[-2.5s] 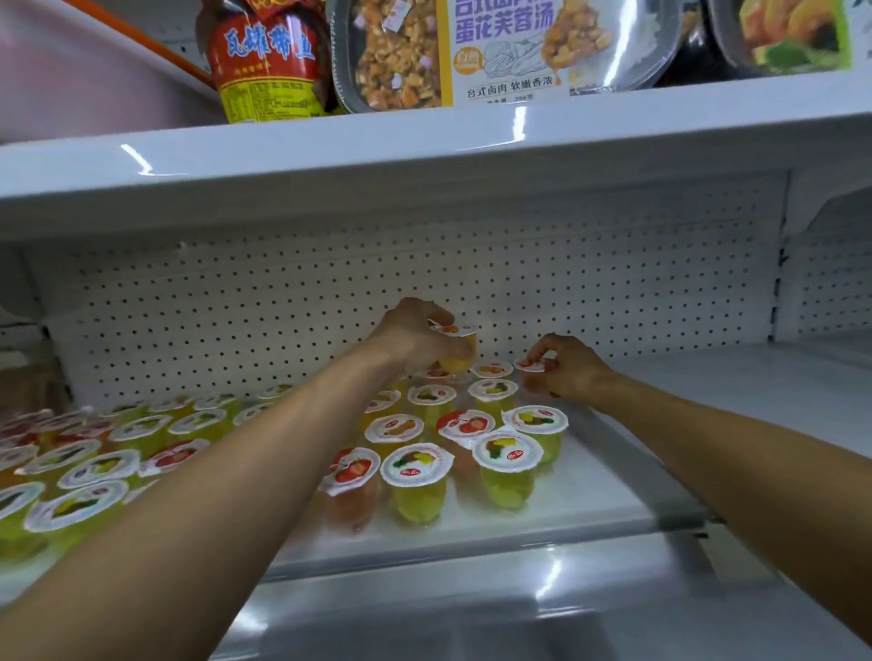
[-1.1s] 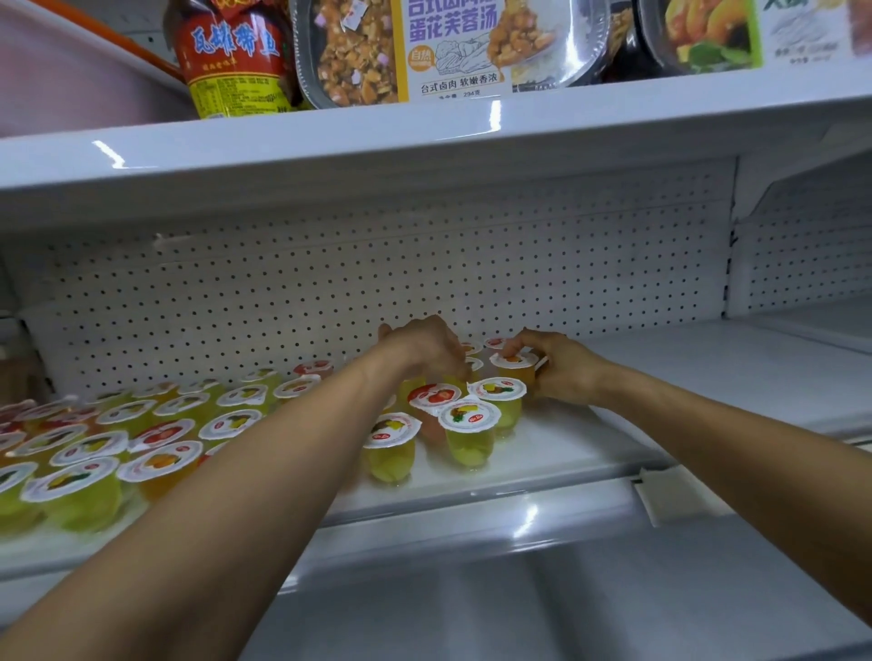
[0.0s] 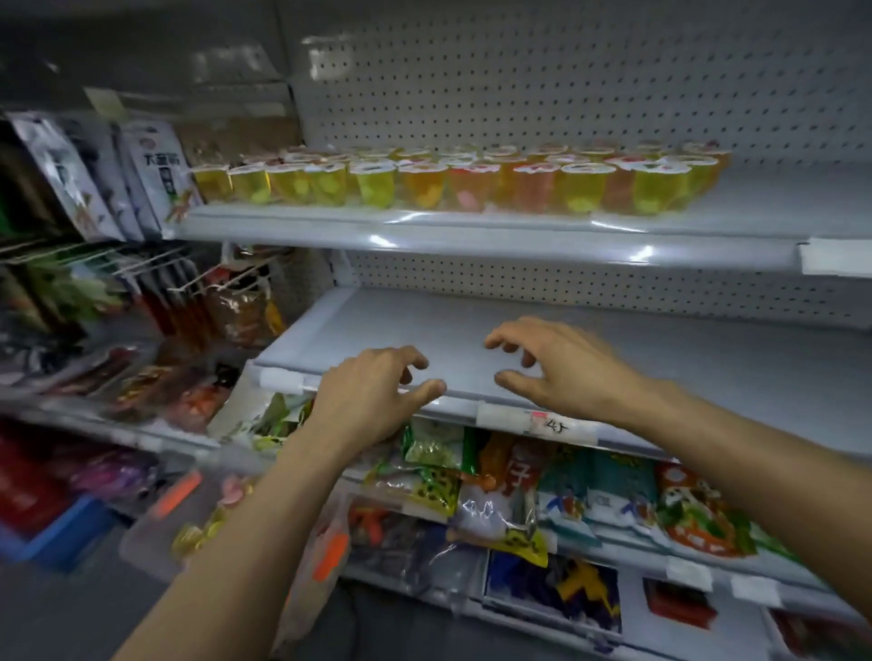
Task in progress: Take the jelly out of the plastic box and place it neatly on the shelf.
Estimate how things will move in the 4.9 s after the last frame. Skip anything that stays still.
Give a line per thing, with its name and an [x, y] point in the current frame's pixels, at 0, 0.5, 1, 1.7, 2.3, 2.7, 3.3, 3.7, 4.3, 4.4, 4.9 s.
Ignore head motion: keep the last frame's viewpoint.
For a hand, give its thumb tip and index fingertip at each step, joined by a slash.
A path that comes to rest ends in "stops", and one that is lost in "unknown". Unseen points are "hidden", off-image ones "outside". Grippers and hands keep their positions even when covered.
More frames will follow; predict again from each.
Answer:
pink jelly cup: [234, 489] [234, 489] [234, 489] [236, 486] [244, 496] [233, 492] [384, 433] [581, 338] [680, 147] [679, 135] [690, 121]
orange jelly cup: hidden hidden [240, 486] [250, 491] [260, 494] [254, 481] [430, 415] [686, 330] [800, 158] [773, 166] [753, 168]
left hand: [448, 381]/[429, 361] [208, 438]/[205, 438] [224, 496]/[215, 495] [230, 479]/[233, 488] [242, 489]/[237, 492] [231, 499]/[234, 483] [384, 433]/[383, 410] [593, 337]/[584, 309] [708, 146]/[676, 118] [703, 136]/[671, 109] [713, 120]/[683, 92]
right hand: [490, 372]/[481, 336] [263, 443]/[264, 428] [233, 507]/[247, 505] [261, 489]/[249, 502] [264, 488]/[257, 499] [258, 480]/[258, 474] [422, 423]/[423, 399] [669, 333]/[668, 301] [764, 177]/[787, 138] [747, 187]/[764, 150] [734, 167]/[744, 142]

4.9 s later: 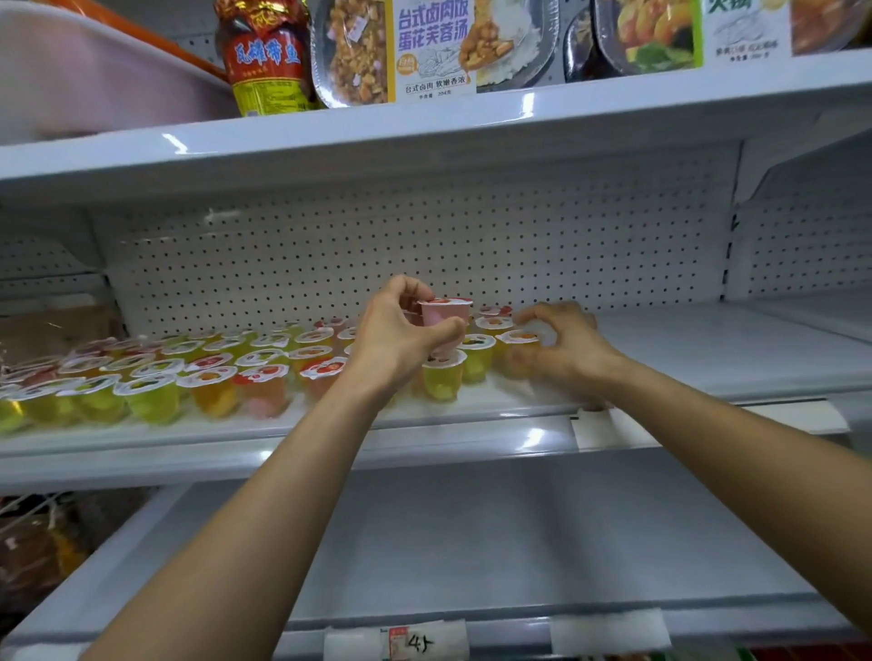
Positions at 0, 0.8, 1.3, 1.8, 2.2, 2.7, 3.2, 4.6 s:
pink jelly cup: [446, 324] [500, 372] stops
left hand: [462, 324]/[434, 300] [462, 373]/[448, 344] [453, 379]/[442, 342] [331, 600]/[323, 541] outside outside outside outside
right hand: [506, 350]/[511, 325] [484, 369]/[492, 352] [499, 374]/[509, 335] [394, 582]/[376, 524] outside outside outside outside

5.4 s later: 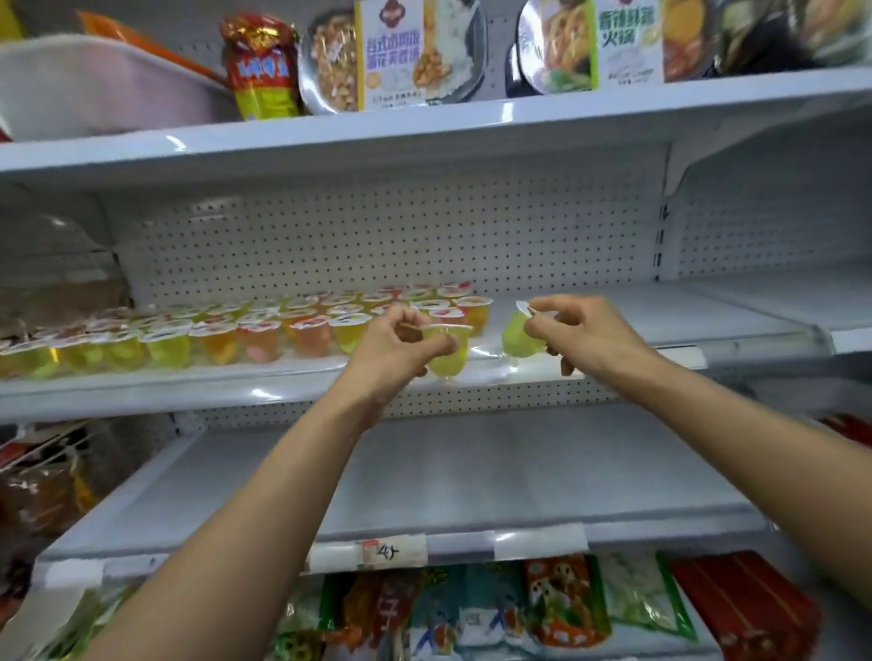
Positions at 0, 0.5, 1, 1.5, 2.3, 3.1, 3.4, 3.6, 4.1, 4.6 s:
green jelly cup: [447, 349] [433, 257] [436, 261] [472, 252] [492, 293] stops
green jelly cup: [523, 331] [498, 272] [487, 286] [479, 273] stops
left hand: [456, 342]/[435, 329] [445, 251]/[437, 238] [446, 257]/[439, 244] [472, 244]/[461, 240] [458, 289]/[456, 287] [352, 469]/[343, 426] [156, 602]/[153, 569] outside outside outside
right hand: [526, 319]/[522, 303] [493, 263]/[495, 256] [483, 284]/[487, 279] [467, 259]/[463, 236] [484, 304]/[482, 281] [416, 441]/[408, 399] [238, 542]/[237, 507] [90, 619]/[91, 592] outside outside

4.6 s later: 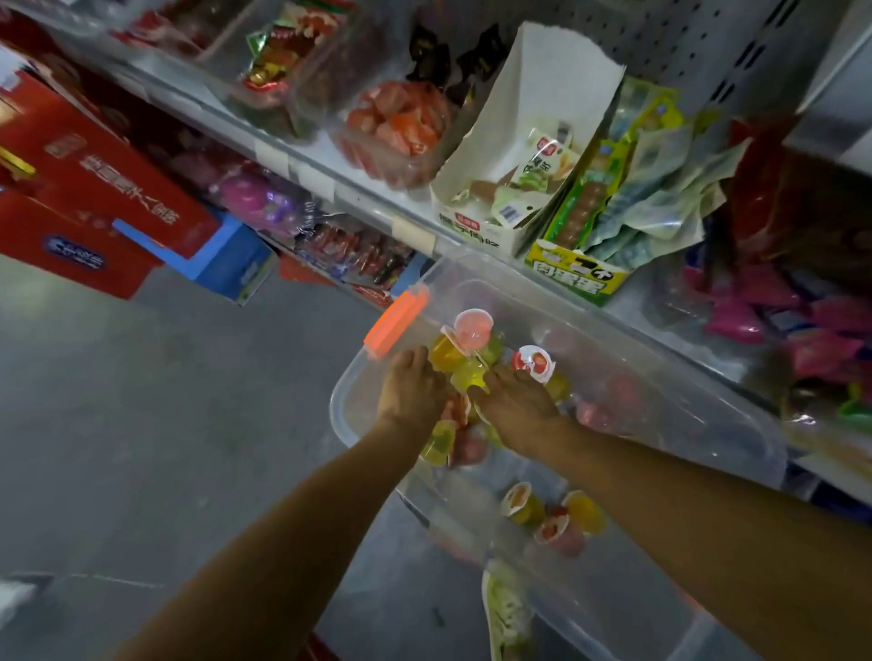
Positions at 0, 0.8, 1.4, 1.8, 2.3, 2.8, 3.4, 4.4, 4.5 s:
green jelly cup: [572, 463] [623, 481] hidden hidden hidden hidden hidden hidden hidden
left hand: [430, 383]/[428, 372] [573, 508]/[552, 463] unknown
right hand: [521, 446]/[505, 421] [605, 485]/[631, 458] unknown

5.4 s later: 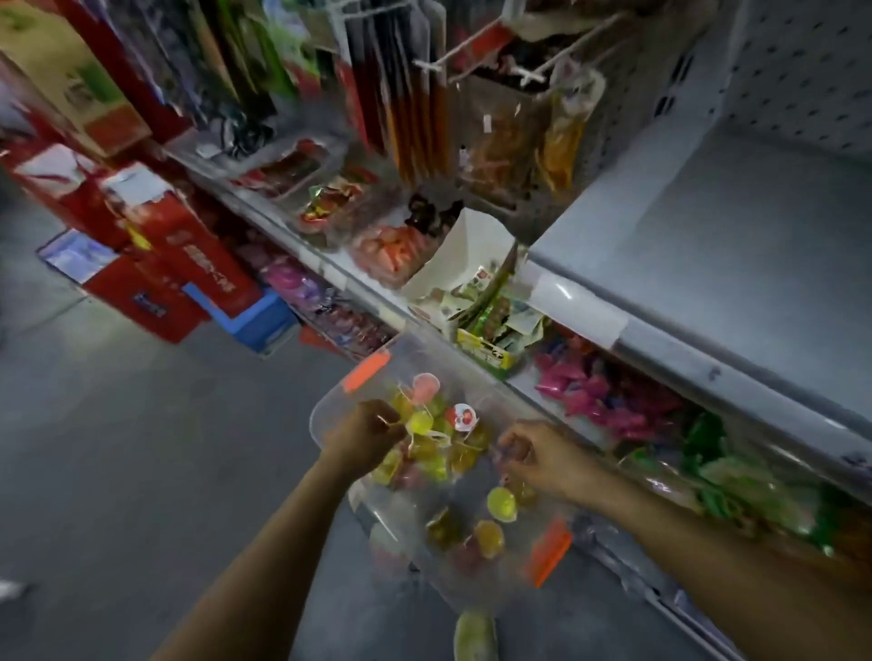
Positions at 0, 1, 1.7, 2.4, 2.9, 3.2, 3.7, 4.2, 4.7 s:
orange jelly cup: hidden [436, 446] [445, 468] outside hidden hidden hidden hidden hidden
pink jelly cup: [463, 418] hidden [497, 462] outside hidden hidden hidden hidden hidden
left hand: [406, 431]/[401, 426] [422, 435]/[423, 428] [459, 471]/[436, 447] outside unknown
right hand: [504, 470]/[496, 459] [459, 420]/[454, 409] [484, 452]/[503, 451] outside unknown

